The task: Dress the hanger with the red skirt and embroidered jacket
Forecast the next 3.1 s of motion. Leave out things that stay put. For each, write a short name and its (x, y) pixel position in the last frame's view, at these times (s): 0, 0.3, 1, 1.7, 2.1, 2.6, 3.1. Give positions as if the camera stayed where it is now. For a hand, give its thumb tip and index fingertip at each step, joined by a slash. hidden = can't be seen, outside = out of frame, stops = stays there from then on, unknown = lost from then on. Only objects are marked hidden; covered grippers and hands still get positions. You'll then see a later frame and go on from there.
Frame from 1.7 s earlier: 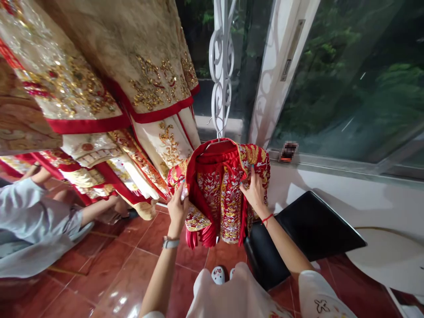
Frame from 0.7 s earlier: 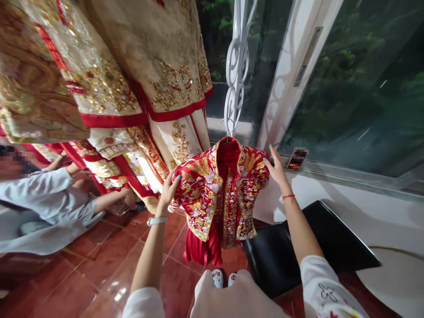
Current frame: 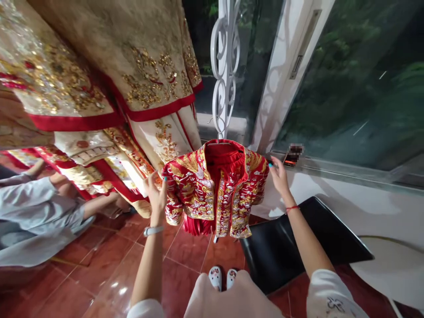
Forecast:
left hand: (167, 176)/(159, 169) (171, 162)/(175, 162) (211, 176)/(215, 165) (173, 171)/(171, 162) (201, 182)/(187, 172) (199, 196)/(184, 188) (238, 194)/(229, 183)
right hand: (267, 165)/(268, 157) (261, 161)/(257, 161) (247, 149)/(239, 150) (248, 162)/(241, 148) (251, 177)/(252, 159) (261, 181)/(264, 175) (256, 176)/(259, 172)

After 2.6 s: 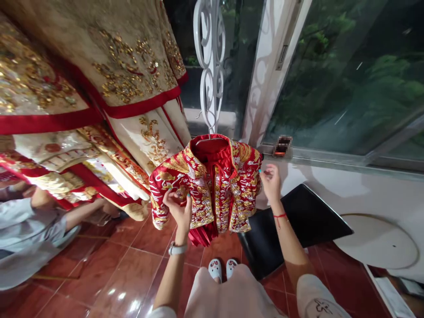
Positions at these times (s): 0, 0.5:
left hand: (193, 193)/(177, 186) (233, 188)/(222, 178)

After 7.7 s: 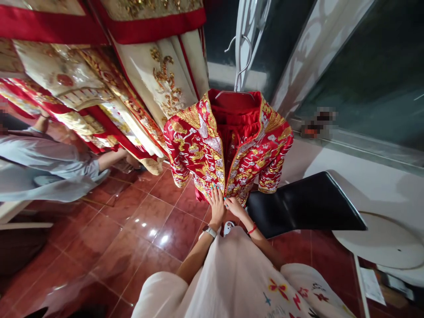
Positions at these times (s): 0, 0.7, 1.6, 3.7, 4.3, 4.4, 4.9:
left hand: (222, 202)/(220, 188) (220, 196)/(217, 184) (221, 197)/(219, 183) (230, 164)/(223, 152) (175, 105)/(174, 118) (174, 103)/(172, 119) (202, 156)/(191, 149)
right hand: (221, 199)/(227, 206) (221, 192)/(227, 200) (221, 192)/(227, 201) (227, 143)/(230, 154) (280, 105)/(282, 121) (283, 101)/(283, 118) (252, 150)/(251, 149)

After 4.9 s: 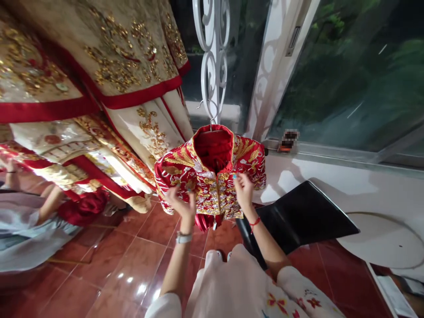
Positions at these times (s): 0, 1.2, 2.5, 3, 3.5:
left hand: (191, 188)/(179, 182) (169, 178)/(160, 171) (185, 197)/(179, 195) (189, 203)/(183, 203) (195, 218)/(181, 215)
right hand: (236, 174)/(236, 173) (253, 151)/(257, 142) (236, 187)/(245, 179) (238, 188)/(246, 181) (233, 204)/(238, 203)

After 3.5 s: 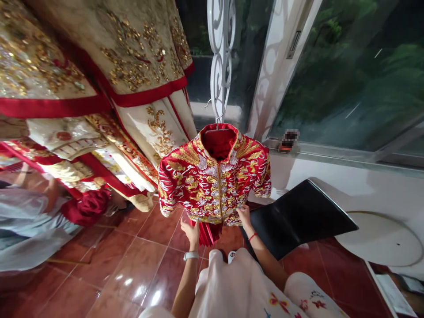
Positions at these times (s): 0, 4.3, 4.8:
red embroidered jacket: (217, 178) (323, 221) (323, 221)
red pleated skirt with embroidered panels: (209, 232) (212, 185) (215, 186)
right hand: (236, 203)/(240, 202) (221, 177)/(217, 176) unknown

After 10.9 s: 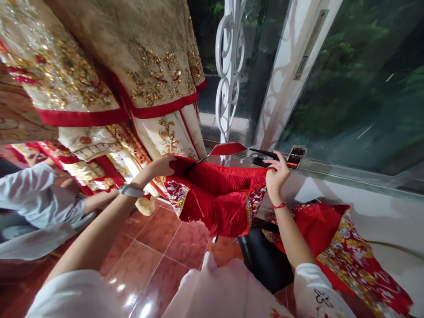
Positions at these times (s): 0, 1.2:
red pleated skirt with embroidered panels: (217, 197) (228, 209)
right hand: (271, 172)/(272, 152) (278, 196)/(268, 191)

